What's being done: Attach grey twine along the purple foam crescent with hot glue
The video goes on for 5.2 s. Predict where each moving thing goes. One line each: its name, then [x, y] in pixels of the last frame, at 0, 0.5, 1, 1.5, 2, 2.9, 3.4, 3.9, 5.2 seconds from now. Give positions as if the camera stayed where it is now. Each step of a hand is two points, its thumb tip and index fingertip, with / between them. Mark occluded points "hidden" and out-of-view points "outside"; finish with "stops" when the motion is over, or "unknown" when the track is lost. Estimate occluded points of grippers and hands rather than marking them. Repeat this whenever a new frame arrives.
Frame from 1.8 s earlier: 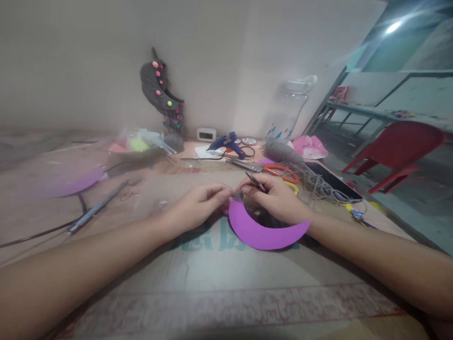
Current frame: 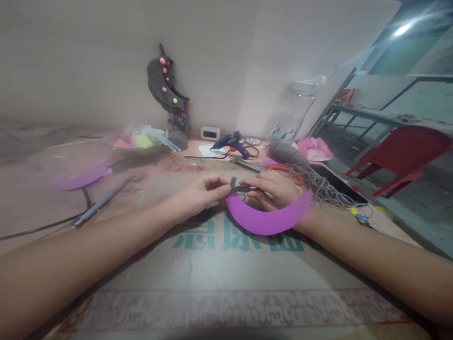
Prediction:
purple foam crescent: [265, 223] [269, 228] [272, 238] [271, 225] [270, 220] [267, 216] [266, 213] [263, 223] [228, 214]
left hand: [234, 188]/[233, 192] [236, 188]/[234, 193] [236, 189]/[234, 194] [235, 189]/[233, 194] [235, 189]/[232, 194] [235, 187]/[230, 194] [234, 185]/[229, 194] [233, 186]/[229, 194] [227, 184]/[233, 180]
right hand: [249, 194]/[241, 185] [253, 190]/[243, 182] [250, 193]/[242, 183] [249, 192]/[243, 182] [248, 192]/[243, 182] [249, 192]/[241, 181] [249, 189]/[242, 181] [245, 202]/[238, 191] [246, 193]/[241, 185]

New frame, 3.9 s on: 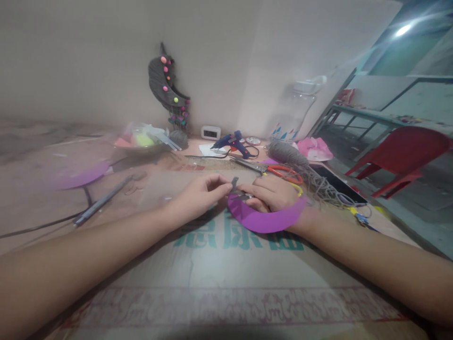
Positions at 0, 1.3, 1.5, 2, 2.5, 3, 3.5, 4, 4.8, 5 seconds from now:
purple foam crescent: [263, 222] [229, 213] [216, 215] [216, 215] [216, 215] [210, 228] [217, 223] [227, 214] [249, 207] [250, 204]
small metal thread snips: [244, 195] [242, 188] [242, 188] [240, 190] [246, 181] [247, 178] [249, 172] [239, 176] stops
grey twine strand: [234, 184] [233, 188] [233, 189] [231, 192] [232, 192] [232, 196] [232, 181] [229, 175] [242, 189] [246, 192]
left hand: [234, 186]/[230, 194] [228, 183]/[234, 179] [231, 185]/[234, 185] [228, 185]/[226, 195] [224, 179]/[227, 182] [225, 194]/[231, 179] [226, 180]/[234, 175] [227, 177]/[232, 170] [225, 181]/[231, 167] [226, 175]/[224, 185]
right hand: [246, 201]/[239, 190] [247, 192]/[241, 185] [247, 193]/[240, 183] [243, 197]/[238, 185] [249, 188]/[243, 177] [250, 184]/[243, 174] [253, 174]/[247, 158] [230, 199]/[229, 199] [244, 182]/[248, 189] [245, 181]/[248, 187]

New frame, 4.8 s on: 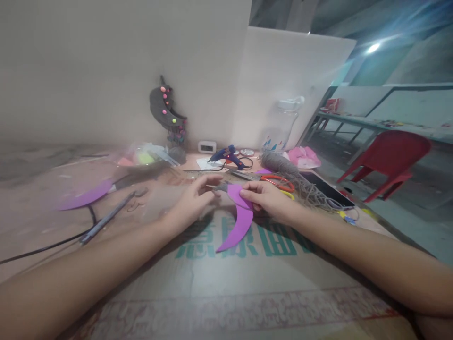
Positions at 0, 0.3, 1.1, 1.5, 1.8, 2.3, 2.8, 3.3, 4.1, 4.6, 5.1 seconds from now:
purple foam crescent: [244, 216] [245, 213] [245, 227] [246, 226] [247, 226] [243, 219] [241, 217] [240, 221] stops
blue hot glue gun: [225, 154] [225, 154] [225, 154] [224, 154] [231, 148] [266, 164] [261, 195] stops
grey twine strand: [237, 200] [240, 203] [243, 216] [244, 216] [244, 215] [240, 213] stops
left hand: [220, 193]/[225, 180] [222, 187]/[220, 197] [223, 192]/[220, 205] [224, 192]/[219, 206] [223, 192]/[219, 204] [221, 188]/[216, 201] [219, 186]/[216, 198] [220, 188]/[216, 199] stops
right hand: [238, 193]/[242, 200] [239, 192]/[243, 197] [259, 163]/[256, 161] [229, 166]/[231, 159] [235, 160]/[235, 156] [259, 177]/[258, 177] [256, 204]/[260, 204] stops

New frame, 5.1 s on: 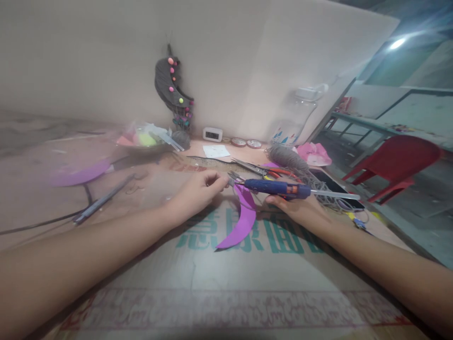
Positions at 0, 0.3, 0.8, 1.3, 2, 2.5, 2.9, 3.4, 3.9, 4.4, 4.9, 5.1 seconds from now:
purple foam crescent: [247, 216] [247, 217] [254, 219] [253, 222] [253, 216] [250, 214] [246, 215] [246, 226] [248, 228] [248, 231] [246, 236] [246, 240]
blue hot glue gun: [276, 188] [276, 187] [279, 178] [259, 135] [234, 141] stops
grey twine strand: [246, 205] [246, 206] [253, 208] [253, 211] [252, 205] [249, 201] [245, 197] [246, 193] [248, 193] [247, 200] stops
left hand: [230, 178]/[223, 193] [230, 179]/[224, 193] [233, 180]/[227, 193] [234, 184]/[227, 197] [232, 179]/[226, 192] [230, 176]/[225, 190] [230, 177]/[225, 191] [234, 185]/[230, 199] [236, 187]/[230, 199] [237, 188]/[231, 201] [238, 192]/[232, 204] [239, 195]/[233, 207]
right hand: [263, 195]/[269, 196] [262, 195]/[269, 194] [268, 185]/[270, 190] [256, 144]/[257, 145] [249, 139]/[248, 140] [249, 209]/[252, 212] [249, 207]/[252, 208] [258, 181]/[260, 188] [285, 167]/[287, 171] [276, 172]/[261, 156] [254, 193]/[256, 195] [253, 192]/[255, 195]

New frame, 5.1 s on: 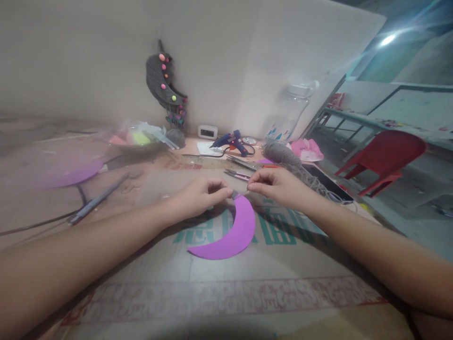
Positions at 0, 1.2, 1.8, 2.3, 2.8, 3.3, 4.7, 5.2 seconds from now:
purple foam crescent: [241, 233] [247, 237] [247, 213] [247, 210] [245, 226] [244, 230] [248, 218] [249, 219]
grey twine strand: [241, 194] [239, 195] [234, 178] [231, 175] [235, 188] [236, 190] [233, 183] [232, 183]
left hand: [234, 190]/[228, 203] [237, 193]/[230, 205] [228, 177]/[226, 188] [227, 175]/[224, 182] [232, 183]/[228, 195] [234, 187]/[229, 198] [233, 186]/[235, 176] [232, 186]/[233, 178]
right hand: [247, 187]/[250, 190] [247, 181]/[245, 171] [246, 182]/[253, 193] [248, 182]/[252, 193] [250, 178]/[245, 174] [242, 189]/[239, 189] [245, 183]/[253, 196] [245, 182]/[254, 196]

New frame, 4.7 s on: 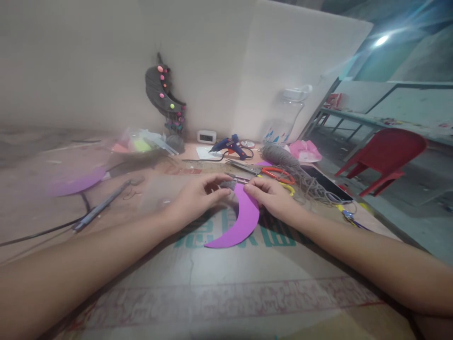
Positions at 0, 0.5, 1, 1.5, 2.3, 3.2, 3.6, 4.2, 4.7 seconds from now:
purple foam crescent: [246, 221] [247, 221] [249, 217] [248, 216] [243, 179] [244, 165] [248, 168] [252, 165] [253, 168]
grey twine strand: [231, 186] [230, 186] [232, 182] [232, 182] [225, 177] [227, 184] [230, 191] [223, 185] [222, 182]
left hand: [231, 190]/[233, 180] [230, 189]/[231, 181] [228, 184]/[224, 182] [228, 184]/[225, 180] [215, 169]/[218, 185] [227, 180]/[221, 191] [231, 187]/[226, 196] [223, 175]/[220, 186] [221, 174]/[218, 185]
right hand: [243, 186]/[251, 198] [243, 186]/[252, 198] [244, 183]/[254, 196] [245, 182]/[253, 196] [256, 182]/[255, 183] [250, 178]/[252, 164] [251, 173]/[251, 177] [249, 176]/[252, 180] [251, 172]/[255, 181]

